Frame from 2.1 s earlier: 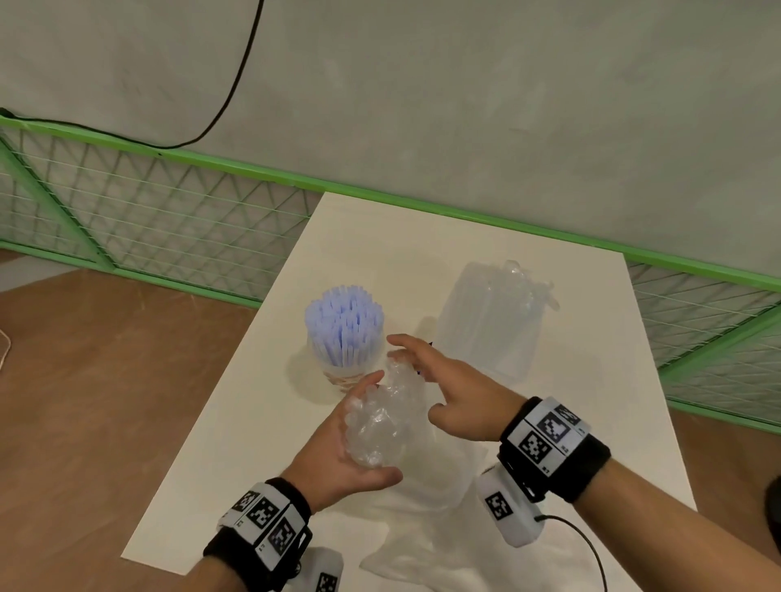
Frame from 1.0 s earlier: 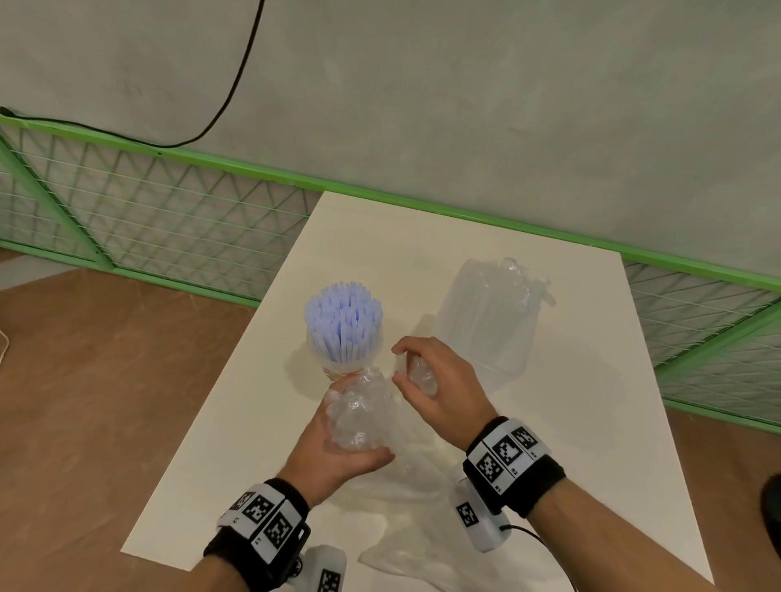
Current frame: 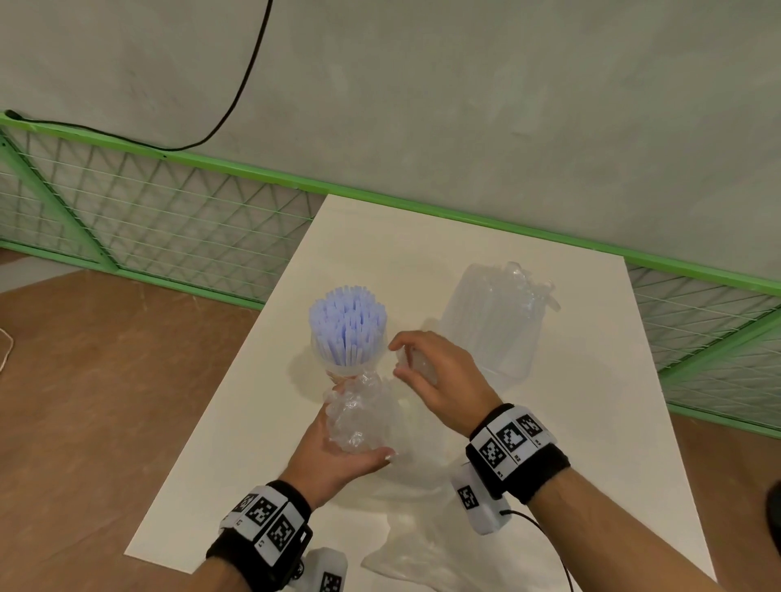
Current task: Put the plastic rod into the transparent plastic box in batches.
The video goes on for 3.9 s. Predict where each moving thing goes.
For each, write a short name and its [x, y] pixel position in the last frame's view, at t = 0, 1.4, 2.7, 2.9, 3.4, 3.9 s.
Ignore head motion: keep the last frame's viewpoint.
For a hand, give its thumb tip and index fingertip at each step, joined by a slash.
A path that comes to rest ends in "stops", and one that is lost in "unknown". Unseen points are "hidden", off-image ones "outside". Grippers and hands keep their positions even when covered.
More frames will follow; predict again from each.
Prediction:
bundle of clear plastic rods: [360, 414] [360, 417] [354, 410] [357, 409] [360, 405] [376, 409]
left hand: [398, 457]/[374, 383] [388, 460]/[366, 390] [392, 468]/[359, 395] [394, 461]/[364, 393] [400, 457]/[367, 385] [401, 448]/[389, 392]
right hand: [397, 367]/[391, 347] [494, 305]/[488, 279] [479, 327]/[473, 260] [471, 339]/[470, 267] [495, 308]/[468, 280] [393, 452]/[422, 363]

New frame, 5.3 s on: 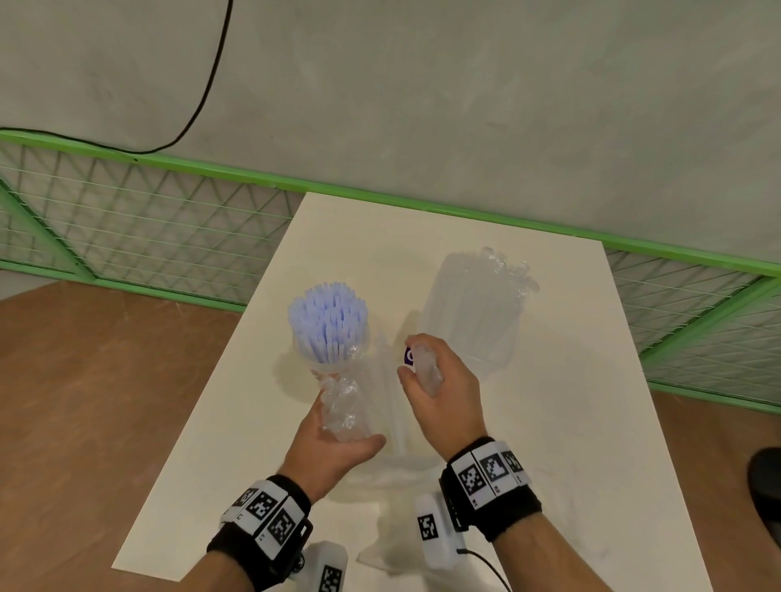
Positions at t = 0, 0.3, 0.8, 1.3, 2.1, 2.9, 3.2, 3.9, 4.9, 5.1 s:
small bunch of clear plastic rods: [423, 370] [401, 360] [416, 368] [471, 355] hidden hidden hidden hidden hidden hidden
small bunch of clear plastic rods: hidden hidden hidden hidden hidden hidden hidden [392, 392] [433, 388] [457, 361]
right hand: [403, 370]/[405, 344] [383, 369]/[387, 322] [399, 369]/[401, 340] [479, 298]/[527, 275] [470, 308]/[475, 255] [436, 314]/[433, 271] [413, 320]/[396, 288] [379, 417]/[357, 371] [406, 355]/[422, 342] [461, 297]/[479, 285]

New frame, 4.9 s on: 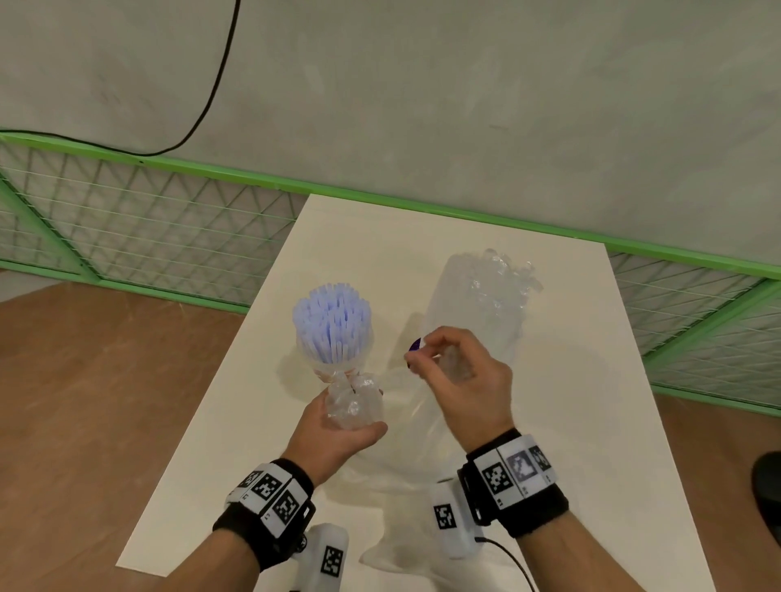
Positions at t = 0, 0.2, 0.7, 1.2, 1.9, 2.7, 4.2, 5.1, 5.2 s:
small bunch of clear plastic rods: [437, 388] [461, 361] [508, 283] [493, 288] hidden hidden hidden hidden hidden
small bunch of clear plastic rods: hidden hidden hidden hidden hidden [401, 404] [576, 255] [549, 262] [514, 276]
left hand: [381, 427]/[376, 395] [379, 426]/[372, 393] [378, 427]/[368, 392] [381, 427]/[370, 390] [378, 426]/[368, 389] [395, 429]/[388, 401] [393, 407]/[385, 410] stops
right hand: [410, 355]/[425, 342] [465, 298]/[483, 286] [537, 187]/[546, 175] [492, 198]/[501, 192] [459, 280]/[445, 266] [375, 417]/[369, 389] [622, 171]/[639, 162] [612, 162]/[622, 157] [566, 176]/[574, 174]

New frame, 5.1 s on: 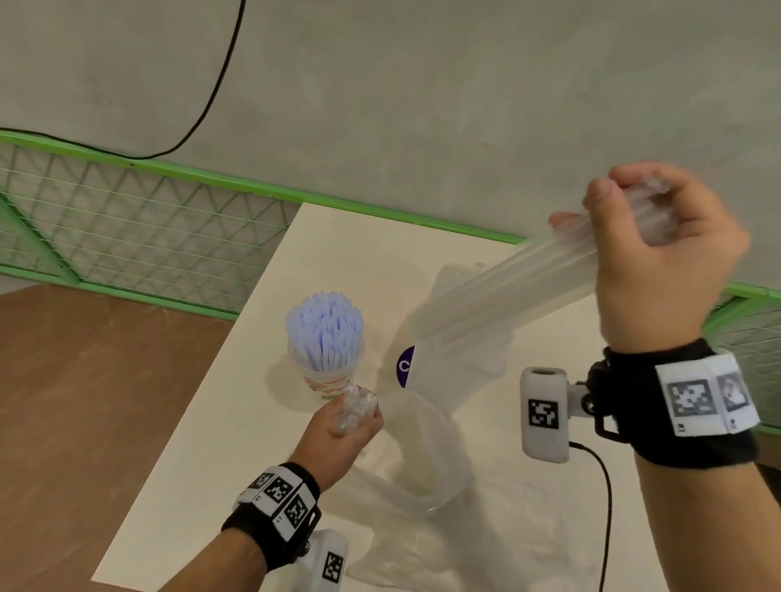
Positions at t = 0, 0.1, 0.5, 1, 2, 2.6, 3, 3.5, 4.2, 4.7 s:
bundle of clear plastic rods: [354, 411] [352, 411] [353, 411] [353, 413] [352, 430] [584, 335] [566, 330] [508, 315] [479, 318] [477, 323]
small bunch of clear plastic rods: [537, 276] [503, 289] [524, 272] hidden hidden hidden hidden hidden hidden hidden
left hand: [381, 416]/[372, 421] [382, 416]/[371, 421] [380, 415]/[372, 420] [381, 417]/[372, 421] [360, 500]/[367, 478] [418, 392]/[431, 353] [440, 359]/[436, 358] [453, 366]/[438, 362] [434, 350]/[430, 339] [447, 321]/[454, 313]
right hand: [595, 185]/[604, 181] [553, 196]/[560, 195] [542, 192]/[551, 184] [464, 313]/[458, 301] [311, 441]/[319, 423] [625, 250]/[639, 261] [612, 244]/[624, 259] [541, 226]/[553, 236] [473, 260]/[486, 262] [462, 289]/[471, 292]

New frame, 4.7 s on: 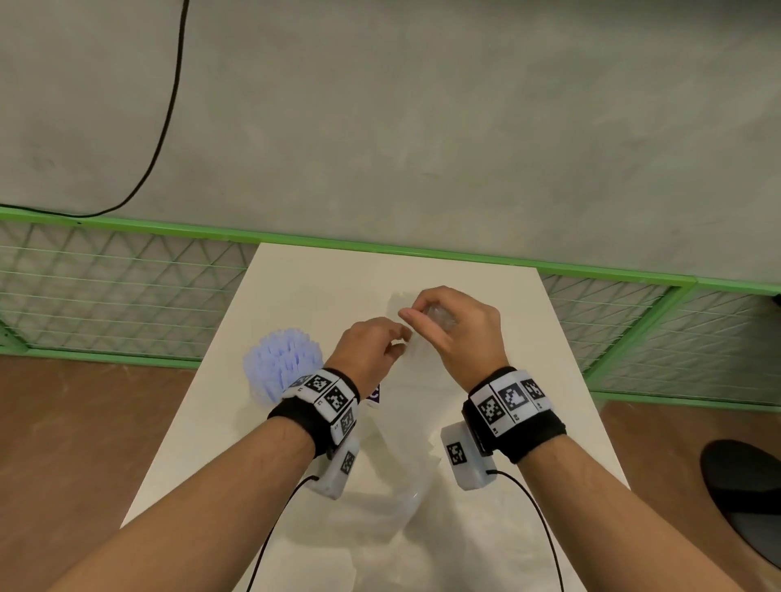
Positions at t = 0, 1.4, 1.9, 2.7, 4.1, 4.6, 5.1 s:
left hand: [401, 343]/[408, 335] [367, 396]/[383, 355] [412, 321]/[398, 293] [426, 330]/[424, 301] [434, 356]/[428, 310] [418, 341]/[419, 322] [409, 324]/[397, 295]
right hand: [407, 311]/[416, 314] [397, 392]/[392, 340] [437, 307]/[465, 303] [431, 313]/[438, 277] [435, 341]/[446, 306] [451, 339]/[443, 318] [415, 320]/[438, 292]

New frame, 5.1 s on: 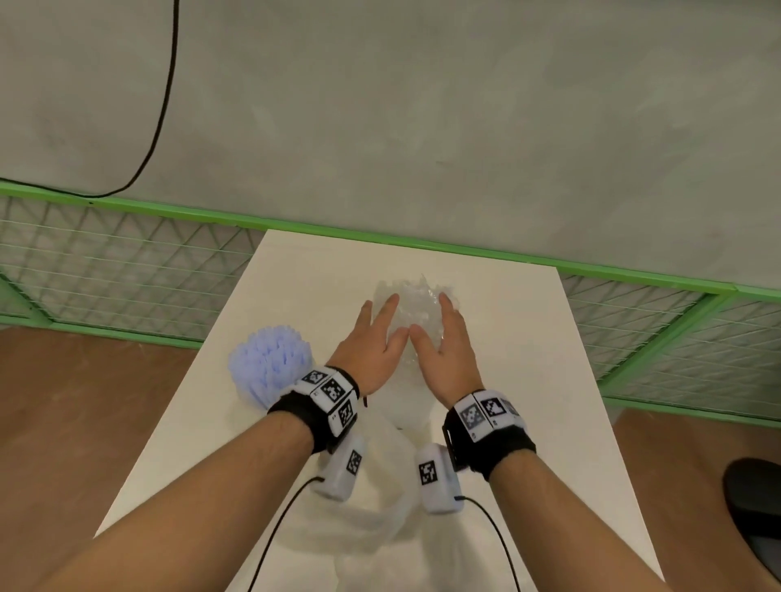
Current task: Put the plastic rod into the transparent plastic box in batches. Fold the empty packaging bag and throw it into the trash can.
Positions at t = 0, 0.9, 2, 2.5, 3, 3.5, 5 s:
translucent plastic packaging bag: [372, 503] [339, 506] [307, 524] [378, 493] [450, 494] [464, 488] [396, 421]
left hand: [406, 327]/[397, 294] [282, 474]/[301, 473] [270, 447]/[285, 457] [233, 353]/[210, 340] [336, 494]/[326, 471] [337, 466]/[343, 398] [435, 487]/[395, 342]
right hand: [413, 323]/[441, 292] [414, 479]/[413, 479] [430, 457]/[426, 437] [619, 399]/[587, 396] [582, 430]/[614, 447] [604, 442]/[621, 414] [439, 544]/[435, 401]

